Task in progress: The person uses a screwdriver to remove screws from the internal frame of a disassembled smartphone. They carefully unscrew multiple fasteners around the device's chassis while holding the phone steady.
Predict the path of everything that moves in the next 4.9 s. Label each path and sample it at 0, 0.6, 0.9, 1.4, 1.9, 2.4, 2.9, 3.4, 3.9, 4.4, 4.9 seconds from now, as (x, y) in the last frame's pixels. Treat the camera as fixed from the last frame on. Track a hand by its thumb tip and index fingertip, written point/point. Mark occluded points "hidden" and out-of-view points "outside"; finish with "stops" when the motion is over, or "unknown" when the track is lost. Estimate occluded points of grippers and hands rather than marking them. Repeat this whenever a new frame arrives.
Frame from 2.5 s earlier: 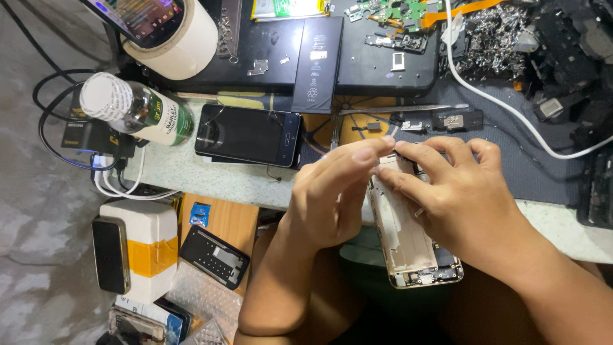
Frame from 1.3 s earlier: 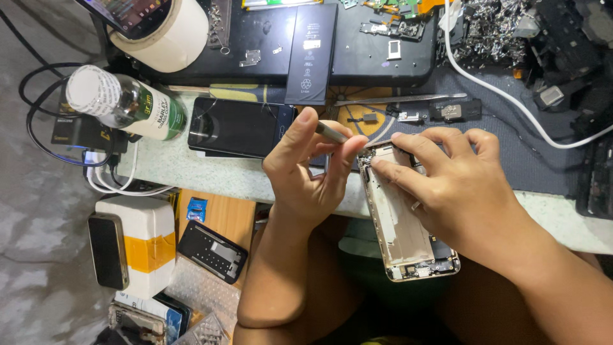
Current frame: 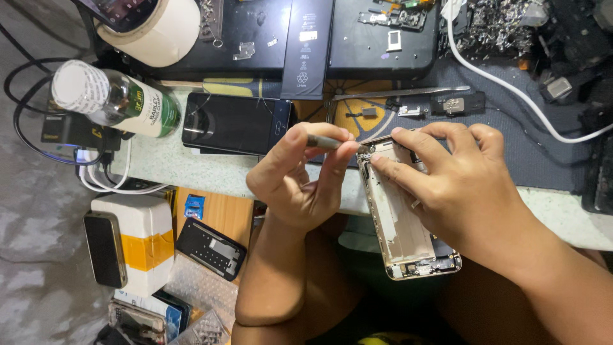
grey metal precision screwdriver: (335, 145) (328, 141) (325, 141) (323, 152) (329, 153) (330, 156) (334, 166) (322, 180) (324, 177) (333, 180) (340, 176)
left hand: (347, 148)/(291, 122) (343, 147)/(280, 126) (341, 147)/(277, 128) (337, 156)/(275, 149) (341, 157)/(281, 150) (343, 158)/(288, 151) (341, 163)/(305, 160) (323, 179)/(280, 193) (325, 177)/(284, 191) (337, 181)/(302, 189) (339, 174)/(322, 178)

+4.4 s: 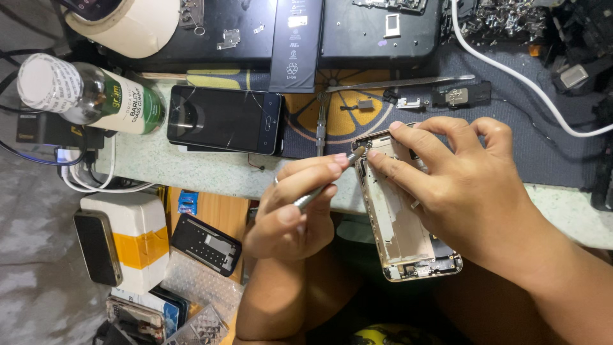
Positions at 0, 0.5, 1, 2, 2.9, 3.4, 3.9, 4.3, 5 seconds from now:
grey metal precision screwdriver: (324, 184) (330, 181) (356, 191) (303, 162) (339, 167) (334, 167) (346, 171) hidden hidden
left hand: (329, 183)/(288, 197) (330, 177)/(310, 186) (370, 203)/(363, 207) (323, 161)/(259, 150) (351, 178)/(327, 162) (326, 183)/(305, 166) (345, 169)/(330, 166) (381, 180)/(392, 174) (378, 140)/(377, 119)

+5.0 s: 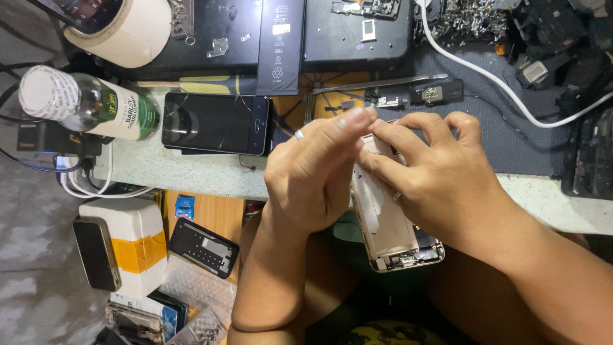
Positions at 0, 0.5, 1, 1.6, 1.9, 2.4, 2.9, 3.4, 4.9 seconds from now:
grey metal precision screwdriver: hidden hidden (339, 123) (333, 133) (330, 132) (331, 131) (332, 130) (336, 138) (337, 139)
left hand: (358, 135)/(351, 114) (357, 127)/(349, 99) (346, 121)/(319, 85) (332, 129)/(306, 94) (341, 130)/(308, 97) (349, 132)/(334, 105) (340, 130)/(314, 104) (341, 137)/(325, 107) (344, 139)/(323, 112)

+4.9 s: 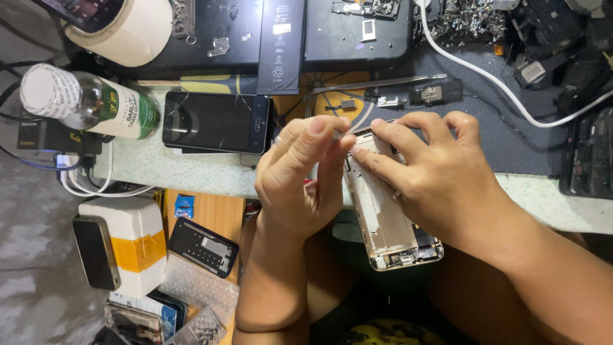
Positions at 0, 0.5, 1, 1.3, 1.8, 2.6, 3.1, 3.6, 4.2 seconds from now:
grey metal precision screwdriver: (337, 137) (328, 140) (313, 150) (302, 149) (302, 152) (294, 157) (290, 150) (304, 155) (275, 144)
open gold smartphone chassis: (390, 197) (389, 199) (390, 198) (390, 196) (389, 196) (389, 196) (405, 188) (409, 188) (405, 181)
left hand: (344, 137)/(323, 110) (343, 140)/(300, 116) (328, 149)/(266, 148) (311, 154)/(240, 153) (310, 155)/(257, 151) (299, 162)/(229, 160) (279, 152)/(210, 144) (300, 156)/(229, 148) (259, 151)/(195, 143)
right hand: (389, 173)/(361, 152) (389, 172)/(360, 151) (389, 176)/(359, 151) (390, 175)/(359, 150) (387, 175)/(358, 151) (383, 177)/(366, 154) (385, 162)/(385, 141) (378, 163)/(383, 151) (432, 103)/(441, 103)

